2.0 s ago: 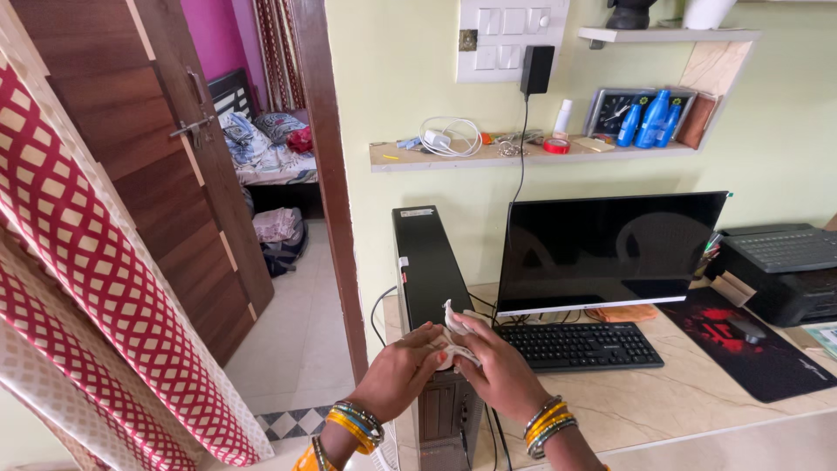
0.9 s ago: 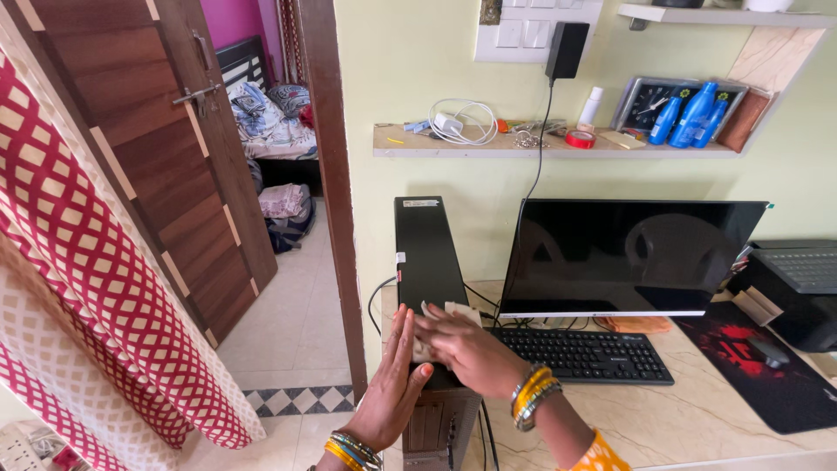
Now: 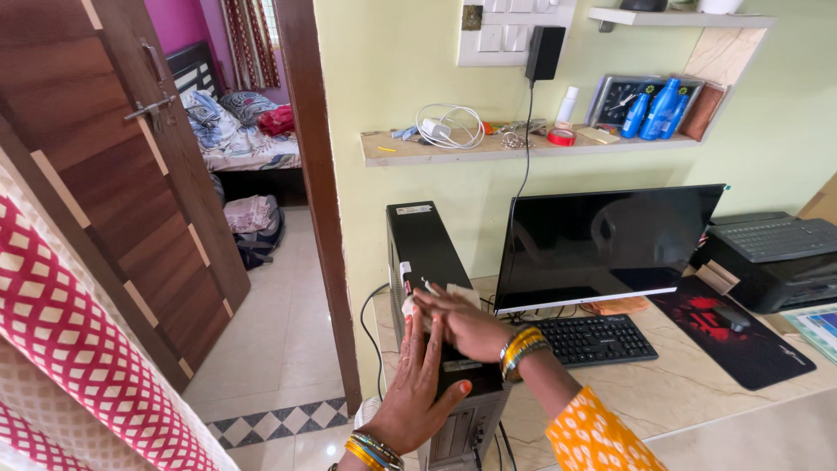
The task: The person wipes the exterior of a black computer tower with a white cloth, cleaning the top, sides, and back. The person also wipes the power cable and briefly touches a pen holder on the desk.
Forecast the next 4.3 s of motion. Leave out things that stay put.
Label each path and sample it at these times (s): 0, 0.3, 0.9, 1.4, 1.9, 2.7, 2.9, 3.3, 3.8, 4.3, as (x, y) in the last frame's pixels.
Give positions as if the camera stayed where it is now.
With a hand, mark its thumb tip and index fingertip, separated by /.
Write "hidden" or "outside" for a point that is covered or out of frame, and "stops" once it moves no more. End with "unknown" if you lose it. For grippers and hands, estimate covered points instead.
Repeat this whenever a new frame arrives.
white cleaning cloth: (438, 305) (460, 345) (468, 320) (447, 287) (455, 291) (455, 348) (457, 352) (457, 350) (464, 376) (454, 379)
left hand: (466, 382)/(433, 314) (458, 367)/(437, 310) (457, 339)/(475, 308) (424, 301)/(456, 283) (447, 300)/(450, 279) (445, 362)/(452, 313) (452, 376)/(447, 312) (473, 420)/(445, 343) (459, 399)/(450, 359) (451, 425)/(448, 367)
right hand: (437, 328)/(414, 299) (469, 369)/(467, 323) (474, 389)/(467, 372) (476, 393)/(467, 376) (474, 392)/(464, 376) (455, 378)/(460, 345) (448, 388)/(456, 342) (471, 389)/(465, 344) (464, 408)/(461, 379) (442, 407)/(454, 375)

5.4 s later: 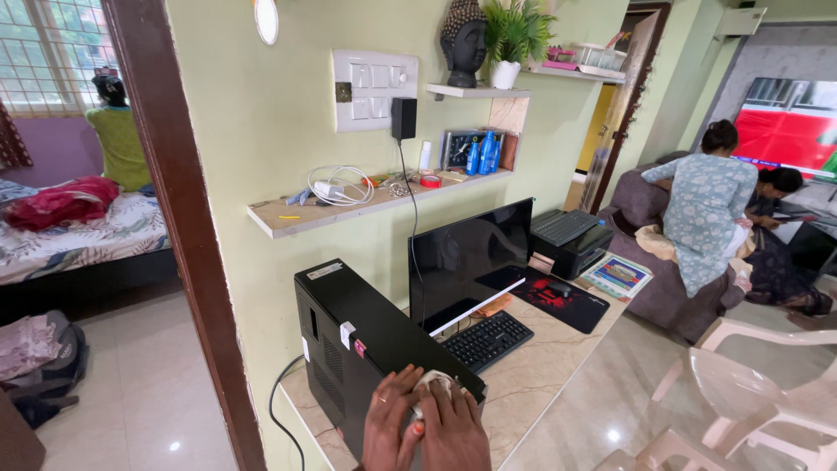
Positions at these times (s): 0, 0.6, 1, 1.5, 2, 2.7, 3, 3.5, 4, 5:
white cleaning cloth: (435, 389) (443, 381) (430, 374) (421, 377) (450, 388) (435, 389) (439, 396) (431, 385) (439, 383) (436, 396)
left hand: (421, 419)/(422, 387) (408, 433)/(408, 370) (406, 429)/(401, 360) (405, 421)/(400, 365) (405, 429)/(401, 371) (432, 434)/(427, 368) (441, 434)/(441, 372) (420, 395)/(430, 362) (451, 421)/(465, 383) (439, 436)/(440, 368)
right hand: (421, 417)/(429, 386) (430, 412)/(436, 374) (419, 399)/(424, 367) (413, 403)/(418, 366) (441, 414)/(432, 376) (445, 420)/(439, 380) (443, 418)/(439, 378) (434, 412)/(439, 375) (447, 395)/(469, 369) (443, 413)/(448, 393)

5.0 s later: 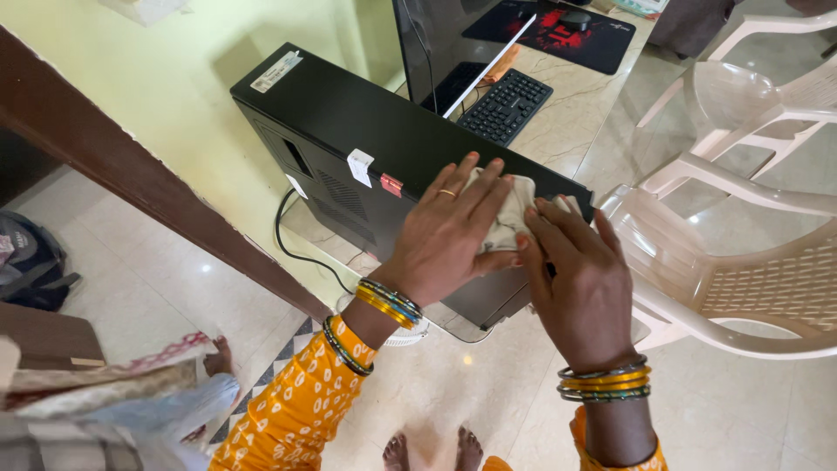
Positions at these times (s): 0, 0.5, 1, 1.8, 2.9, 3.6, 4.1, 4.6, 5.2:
white cleaning cloth: (511, 213) (506, 218) (478, 209) (493, 198) (365, 148) (280, 140) (294, 164) (304, 181) (254, 164)
left hand: (521, 259)/(507, 175) (499, 224)/(501, 172) (472, 226)/(474, 181) (476, 219)/(481, 182) (348, 157)/(360, 124) (278, 163)/(265, 122) (319, 186)/(276, 154) (329, 209)/(276, 169) (239, 160)/(232, 127)
right hand: (530, 235)/(532, 208) (508, 233)/(506, 187) (474, 237)/(480, 196) (487, 234)/(493, 196) (357, 179)/(367, 133) (287, 177)/(279, 130) (296, 208)/(269, 164) (303, 214)/(277, 176) (271, 191)/(247, 149)

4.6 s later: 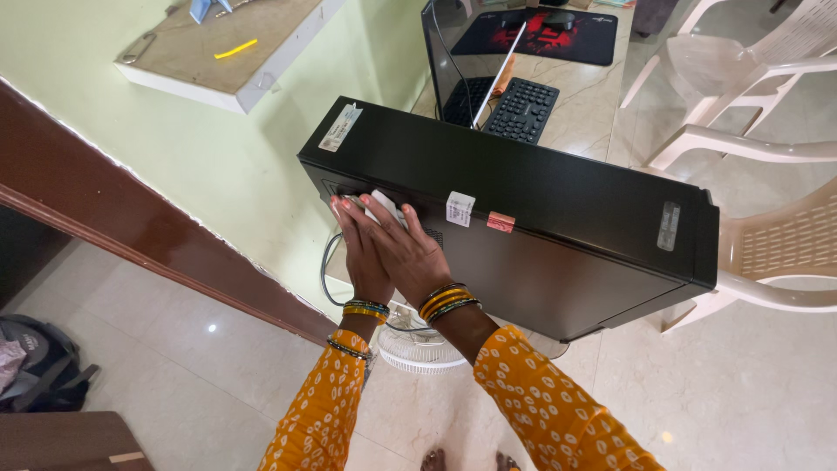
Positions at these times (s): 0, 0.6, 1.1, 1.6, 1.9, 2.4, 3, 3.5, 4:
white cleaning cloth: (377, 209) (336, 202) (357, 221) (415, 188) (421, 231) (414, 235) (481, 250) (512, 263) (539, 264)
left hand: (402, 232)/(347, 203) (319, 201)/(312, 169) (351, 227)/(315, 210) (416, 225)/(373, 194) (425, 248)/(389, 222) (405, 237)/(372, 207) (472, 270)/(459, 242) (499, 269)/(496, 239) (518, 254)/(525, 245)
right hand: (382, 243)/(353, 209) (354, 226)/(327, 188) (356, 248)/(330, 216) (408, 237)/(388, 191) (420, 258)/(394, 222) (409, 262)/(390, 226) (486, 281)/(465, 251) (520, 295)/(500, 262) (564, 281)/(544, 257)

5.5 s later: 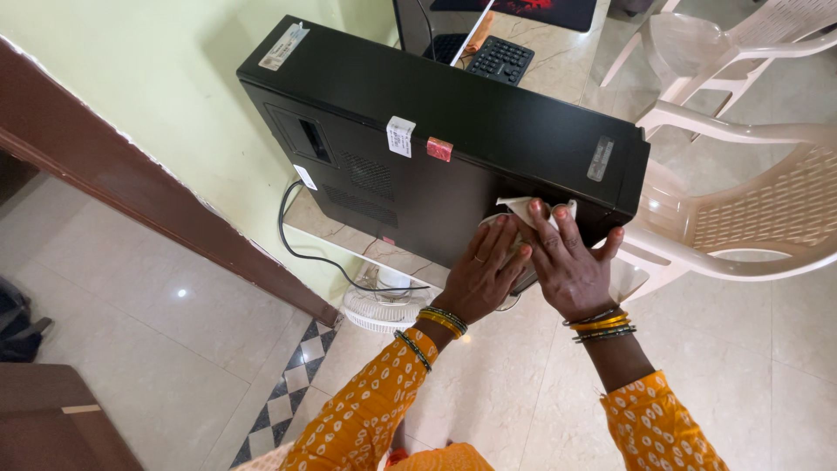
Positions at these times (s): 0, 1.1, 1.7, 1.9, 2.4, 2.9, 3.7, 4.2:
white cleaning cloth: (528, 217) (512, 224) (489, 265) (493, 257) (484, 267) (493, 271) (483, 292) (491, 293)
left hand: (524, 267)/(528, 246) (508, 247)/(508, 234) (473, 281)/(492, 263) (484, 281)/(493, 261) (476, 279)/(487, 263) (473, 288)/(484, 271) (462, 289)/(463, 281) (477, 299)/(485, 289)
right hand: (531, 245)/(524, 219) (532, 263)/(527, 248) (509, 305)/(497, 283) (504, 300)/(502, 275) (493, 307)/(488, 275) (505, 301)/(498, 280) (474, 326)/(479, 295) (499, 313)/(502, 300)

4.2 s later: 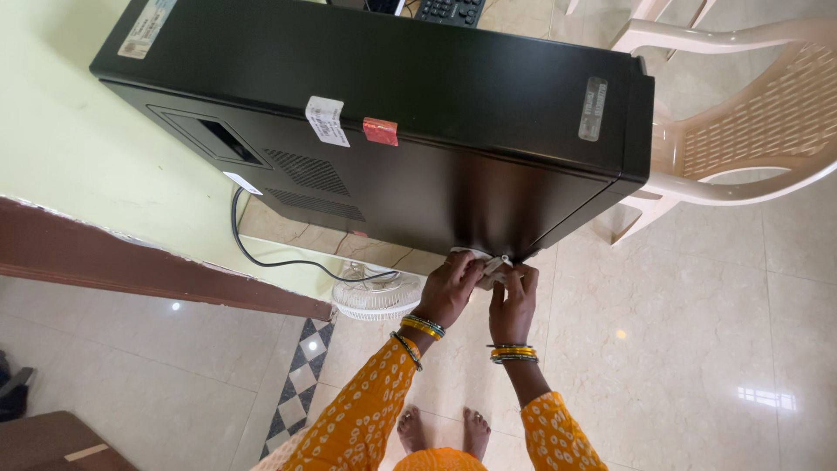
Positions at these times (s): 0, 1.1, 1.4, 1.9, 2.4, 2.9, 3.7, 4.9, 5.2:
white cleaning cloth: (488, 267) (447, 254) (464, 219) (444, 259) (440, 197) (415, 261) (352, 234) (255, 199) (255, 221)
left hand: (473, 277)/(480, 265) (438, 276)/(444, 262) (452, 246)/(453, 232) (434, 272)/(437, 260) (422, 218)/(418, 208) (414, 277)/(415, 261) (388, 262)/(358, 239) (311, 230)/(265, 203) (312, 248)/(274, 225)
right hand: (499, 285)/(501, 272) (453, 277)/(448, 259) (475, 259)/(463, 227) (455, 286)/(440, 259) (454, 237)/(435, 205) (433, 286)/(420, 268) (387, 255)/(359, 229) (286, 229)/(262, 202) (286, 246)/(255, 218)

